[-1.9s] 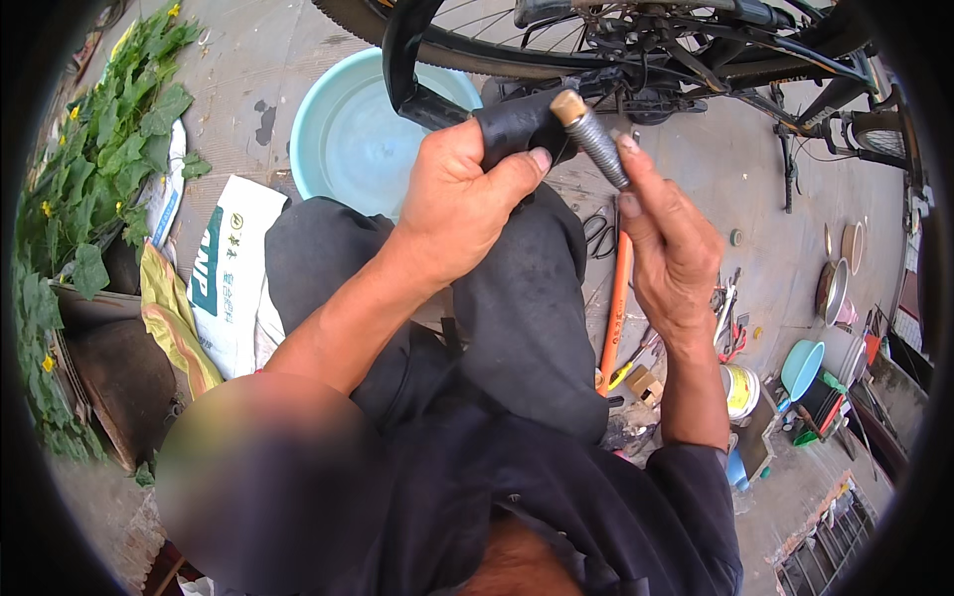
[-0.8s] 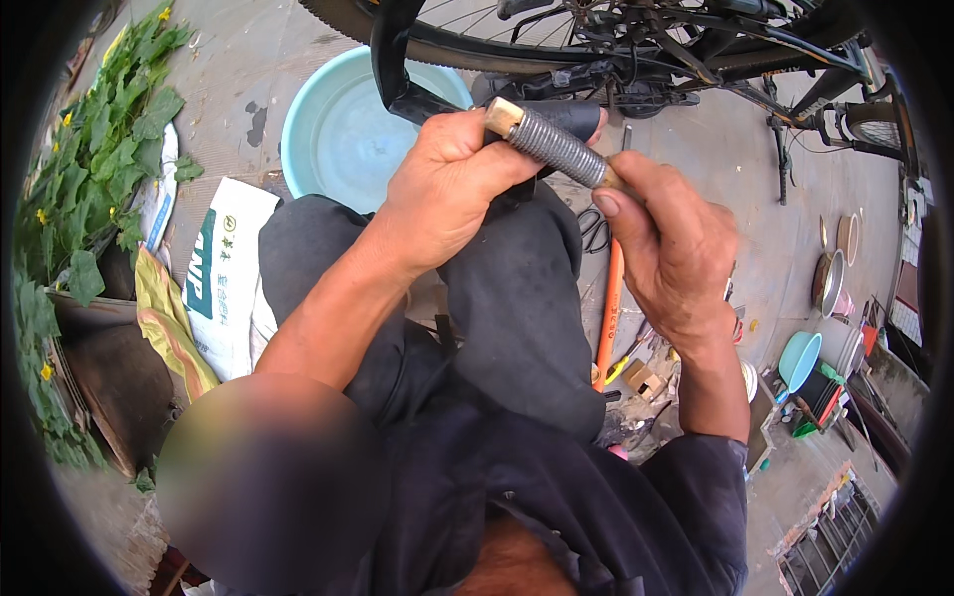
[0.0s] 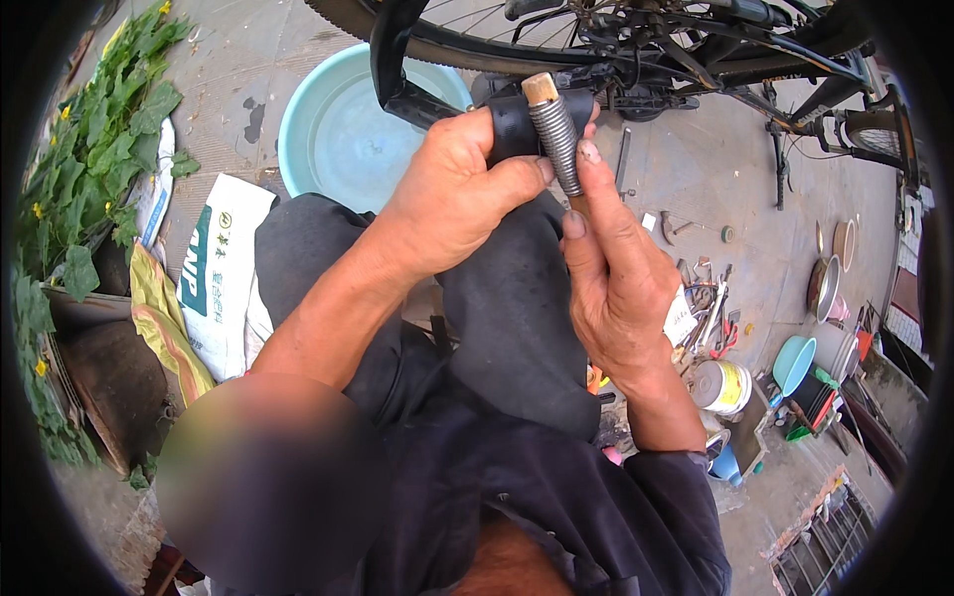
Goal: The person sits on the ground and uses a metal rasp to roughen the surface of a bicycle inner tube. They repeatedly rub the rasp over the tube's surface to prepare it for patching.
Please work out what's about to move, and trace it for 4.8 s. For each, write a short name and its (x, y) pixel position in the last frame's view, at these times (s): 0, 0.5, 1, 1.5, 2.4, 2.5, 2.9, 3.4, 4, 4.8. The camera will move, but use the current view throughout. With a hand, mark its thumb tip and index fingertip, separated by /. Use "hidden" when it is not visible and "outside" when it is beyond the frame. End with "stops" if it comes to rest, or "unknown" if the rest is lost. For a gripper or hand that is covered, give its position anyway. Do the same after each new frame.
metal rasp with wooden handle: (565, 161) (552, 142) (543, 99) (583, 172) (587, 162) (653, 163) (627, 110) (562, 50) (506, 71) (527, 78)
black bicycle inner tube: (514, 127) (503, 119) (502, 115) (514, 117) (506, 117) (520, 119) (511, 111) (454, 115) (413, 128) (431, 141)
left hand: (547, 166)/(582, 126) (535, 153)/(571, 117) (535, 160)/(565, 118) (532, 167)/(562, 109) (524, 164)/(555, 122) (531, 167)/(560, 122) (463, 106)/(529, 64) (392, 114)/(425, 107) (367, 145)/(402, 132) (434, 181)/(449, 142)
right hand: (579, 213)/(584, 146) (573, 202)/(574, 135) (581, 171)/(585, 97) (583, 225)/(603, 153) (600, 208)/(617, 144) (625, 205)/(672, 142) (575, 123)/(578, 104) (500, 89)/(505, 83) (452, 102)/(463, 94) (479, 115)/(489, 113)

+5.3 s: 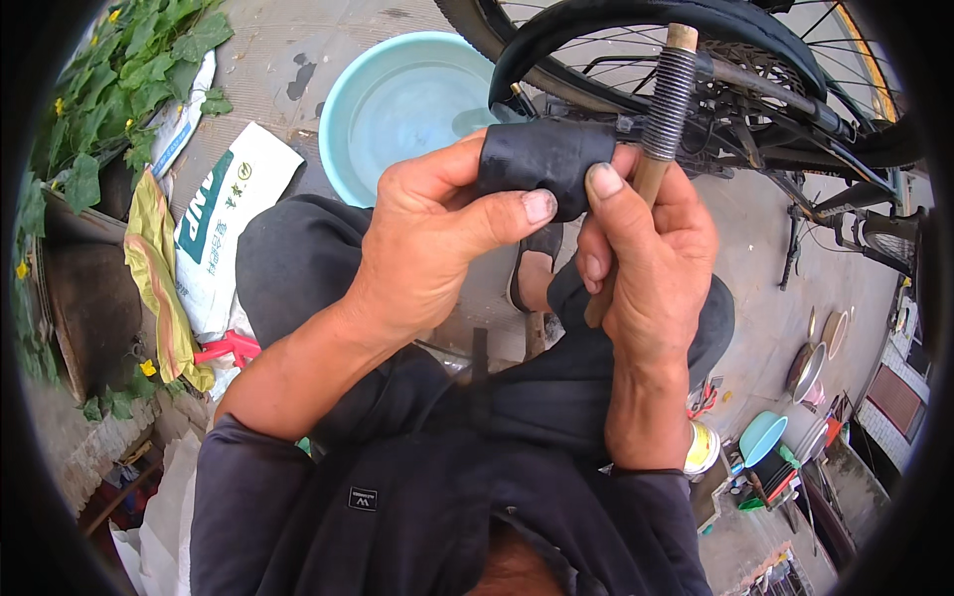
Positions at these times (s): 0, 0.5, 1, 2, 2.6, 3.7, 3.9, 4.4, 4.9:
metal rasp with wooden handle: (659, 149) (677, 138) (592, 166) (555, 167) (672, 153) (584, 156) (570, 164) (612, 178) (566, 170)
black bicycle inner tube: (547, 164) (514, 136) (492, 132) (503, 135) (550, 136) (536, 143) (525, 127) (535, 129) (521, 134)
left hand: (548, 201)/(561, 157) (511, 165)/(529, 129) (488, 172)/(518, 130) (526, 161)/(557, 136) (540, 165)/(569, 139) (549, 177)/(579, 150) (540, 162)/(567, 139) (532, 161)/(557, 128) (542, 171)/(569, 142)
right hand: (598, 163)/(601, 161) (625, 163)/(614, 135) (595, 227)/(616, 123) (559, 230)/(570, 145) (636, 210)/(672, 128) (570, 216)/(593, 130) (575, 227)/(594, 141) (593, 234)/(629, 153) (562, 222)/(586, 138)

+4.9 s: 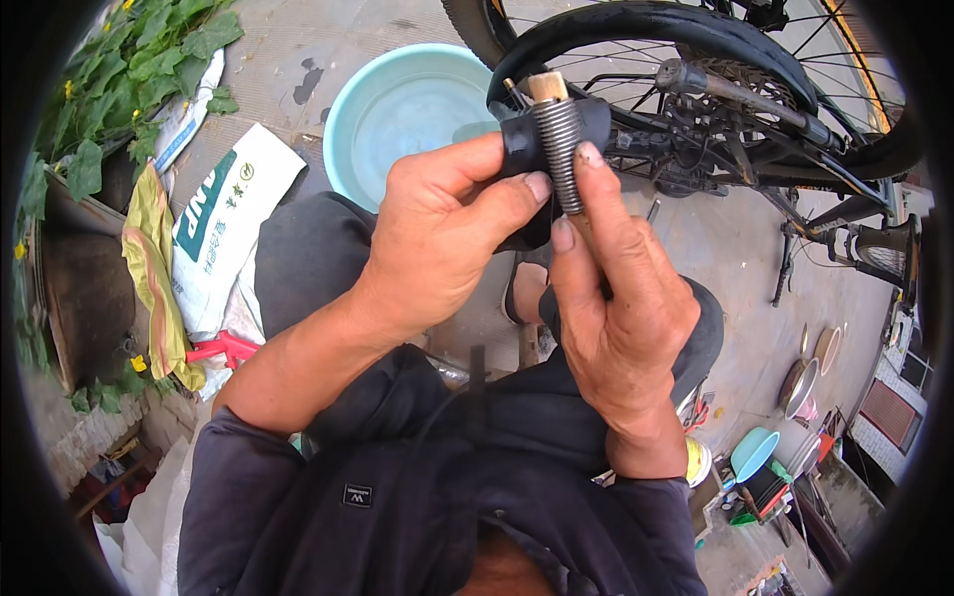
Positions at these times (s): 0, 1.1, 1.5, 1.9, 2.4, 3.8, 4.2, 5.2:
metal rasp with wooden handle: (563, 176) (607, 181) (562, 179) (573, 180) (643, 149) (590, 164) (564, 181) (541, 193)
black bicycle inner tube: (522, 142) (537, 135) (511, 125) (533, 154) (557, 158) (541, 154) (521, 149) (501, 125)
left hand: (541, 176)/(567, 150) (533, 166)/(555, 133) (529, 156)/(557, 128) (551, 190)/(577, 164) (548, 196)/(571, 160) (536, 184)/(563, 148) (540, 178)/(565, 146) (522, 158)/(551, 128)
right hand: (558, 227)/(583, 144) (601, 222)/(627, 150) (579, 220)/(595, 144) (573, 215)/(599, 142) (630, 183)/(670, 119) (569, 208)/(604, 136) (568, 212)/(598, 144) (556, 232)/(574, 159)

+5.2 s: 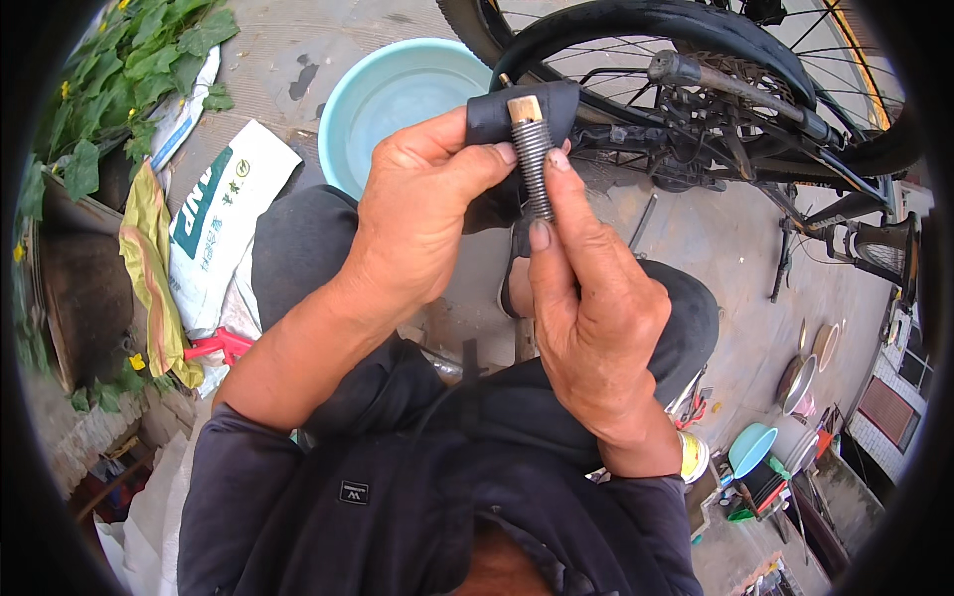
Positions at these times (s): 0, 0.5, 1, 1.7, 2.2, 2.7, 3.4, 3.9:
metal rasp with wooden handle: (537, 186) (540, 187) (552, 183) (559, 163) (582, 143) (584, 168) (572, 170) (627, 152)
black bicycle inner tube: (496, 118) (492, 103) (498, 122) (515, 135) (541, 152) (524, 128) (530, 138) (546, 126)
left hand: (518, 151)/(547, 120) (503, 141)/(533, 111) (512, 148)/(542, 119) (535, 170)/(561, 143) (542, 180)/(566, 151) (530, 158)/(556, 133) (547, 165)/(568, 140) (537, 150)/(568, 124)
right hand: (552, 226)/(570, 152) (558, 228)/(579, 153) (562, 220)/(584, 141) (568, 201)/(585, 125) (583, 189)/(608, 114) (591, 201)/(612, 130) (582, 199)/(602, 127) (615, 187)/(650, 120)

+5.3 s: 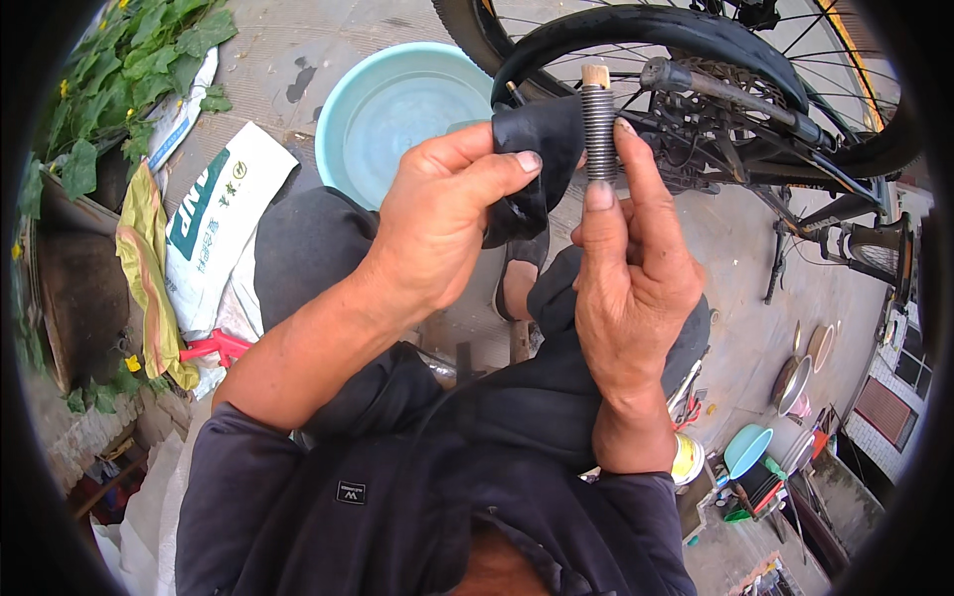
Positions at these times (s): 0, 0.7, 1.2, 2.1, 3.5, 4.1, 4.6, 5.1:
metal rasp with wooden handle: (599, 156) (629, 162) (537, 183) (551, 177) (626, 163) (735, 205) (723, 211) (669, 213)
black bicycle inner tube: (538, 134) (541, 136) (497, 121) (509, 125) (560, 150) (545, 141) (563, 177) (568, 193)
left hand: (531, 157)/(562, 137) (528, 161)/(562, 127) (507, 149)/(552, 117) (521, 154)/(557, 124) (545, 188)/(577, 151) (534, 158)/(565, 144) (561, 203)/(585, 186) (562, 227)/(591, 203)
right hand: (597, 188)/(627, 125) (615, 196)/(651, 131) (552, 219)/(577, 149) (543, 208)/(567, 141) (615, 191)/(652, 126) (712, 236)/(744, 185) (700, 240)/(743, 175) unknown

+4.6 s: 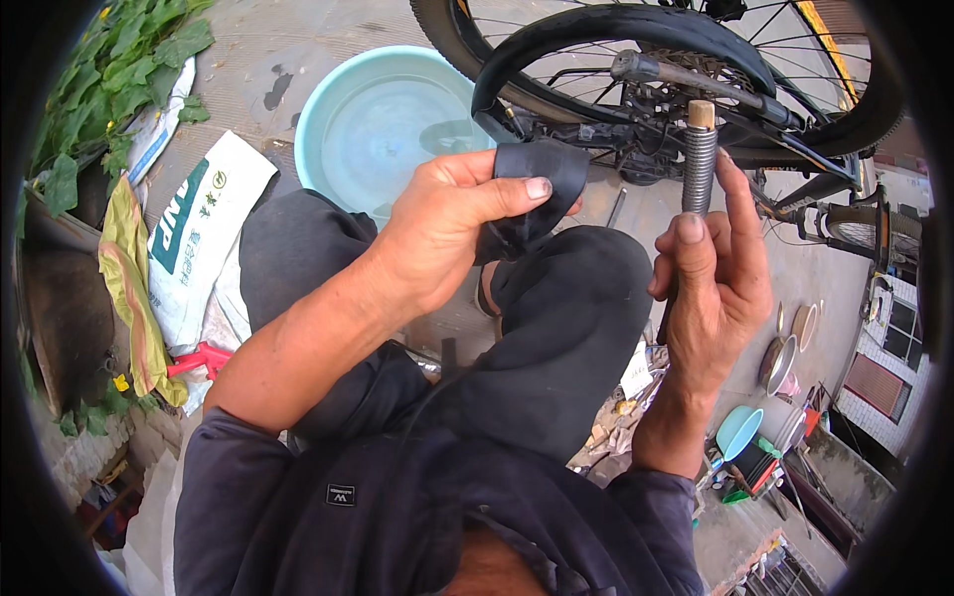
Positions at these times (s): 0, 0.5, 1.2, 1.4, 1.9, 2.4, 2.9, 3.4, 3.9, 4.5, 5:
metal rasp with wooden handle: (696, 191) (644, 195) (573, 204) (557, 204) (567, 178) (602, 194) (605, 200) (587, 196) (561, 200) (628, 227) (618, 213)
left hand: (541, 191)/(562, 175) (543, 214)/(569, 191) (541, 213)/(571, 187) (538, 206)/(567, 180) (538, 203)/(569, 180) (538, 206)/(565, 184) (542, 200)/(570, 183) (540, 194)/(572, 181) (535, 184)/(566, 171) (502, 134)/(549, 144) (521, 145)/(565, 157)

